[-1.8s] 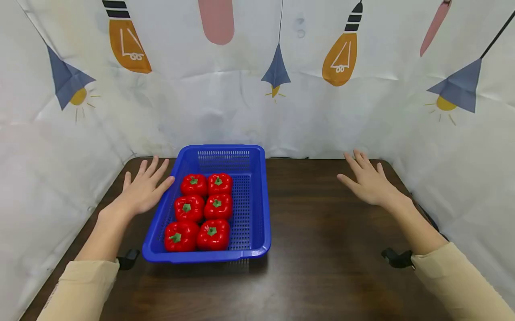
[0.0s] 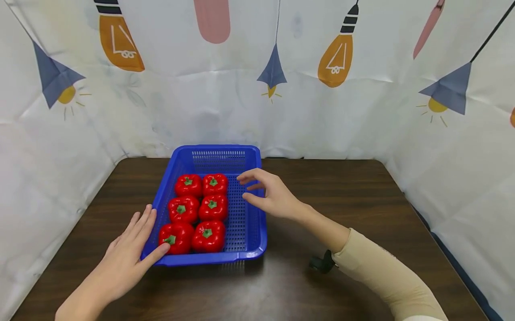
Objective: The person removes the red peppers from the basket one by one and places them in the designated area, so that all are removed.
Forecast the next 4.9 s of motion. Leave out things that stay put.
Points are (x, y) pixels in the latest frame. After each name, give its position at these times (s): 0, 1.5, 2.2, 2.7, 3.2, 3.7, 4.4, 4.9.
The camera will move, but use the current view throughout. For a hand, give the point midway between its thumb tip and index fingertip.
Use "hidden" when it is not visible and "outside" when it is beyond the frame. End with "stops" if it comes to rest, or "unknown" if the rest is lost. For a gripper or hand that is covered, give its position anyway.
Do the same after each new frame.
red bell pepper: (215, 185) (215, 184) (215, 181) (221, 170) (242, 161) (267, 159) (289, 169) (288, 179)
right hand: (231, 189) (205, 182) (206, 180) (212, 168) (234, 158) (259, 157) (282, 168) (280, 178)

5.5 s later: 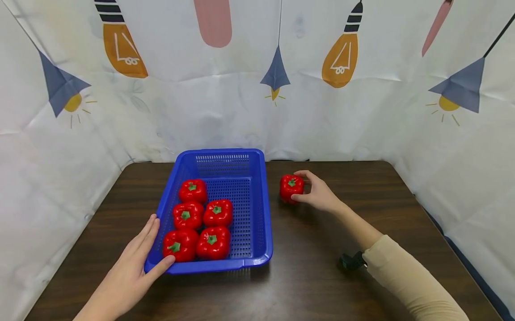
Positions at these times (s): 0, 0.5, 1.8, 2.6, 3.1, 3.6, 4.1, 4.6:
right hand: (286, 186) (284, 187) (280, 170) (234, 186) (215, 196) (207, 204) (205, 208) (206, 209)

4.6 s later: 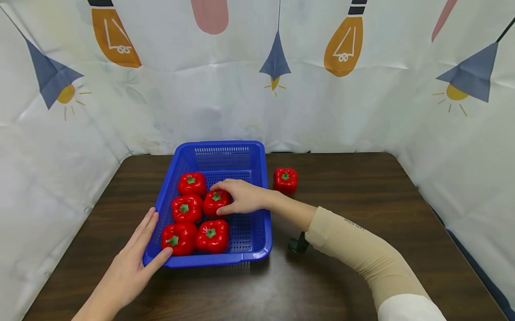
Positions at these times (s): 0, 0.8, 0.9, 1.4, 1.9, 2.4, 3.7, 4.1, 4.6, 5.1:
red bell pepper: (217, 202) (218, 196) (218, 196) (219, 195) (224, 192) (231, 184) (275, 174) (291, 169) (310, 164) (318, 167)
right hand: (204, 204) (206, 196) (205, 195) (206, 194) (211, 189) (220, 181) (267, 169) (285, 164) (308, 157) (316, 159)

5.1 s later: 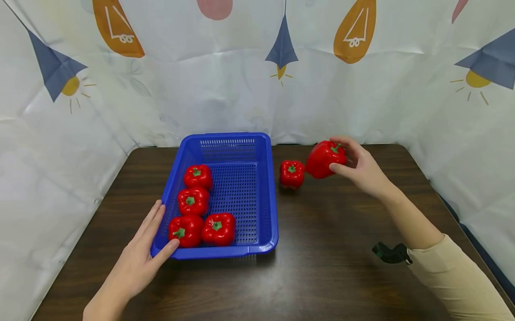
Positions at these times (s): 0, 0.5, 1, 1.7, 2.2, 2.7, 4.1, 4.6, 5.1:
red bell pepper: (326, 160) (325, 162) (326, 165) (323, 171) (321, 175) (318, 176) stops
right hand: (324, 152) (323, 155) (324, 159) (321, 165) (316, 171) (311, 174) stops

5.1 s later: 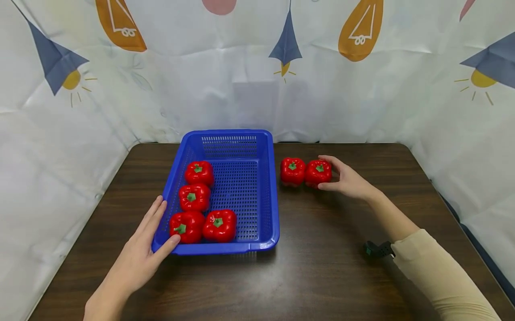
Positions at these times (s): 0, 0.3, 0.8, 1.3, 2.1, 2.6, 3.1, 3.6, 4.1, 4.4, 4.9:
right hand: (312, 171) (317, 165) (313, 152) (289, 166) (267, 186) (262, 192) (252, 193) (237, 208) (231, 214) (223, 222) (218, 226)

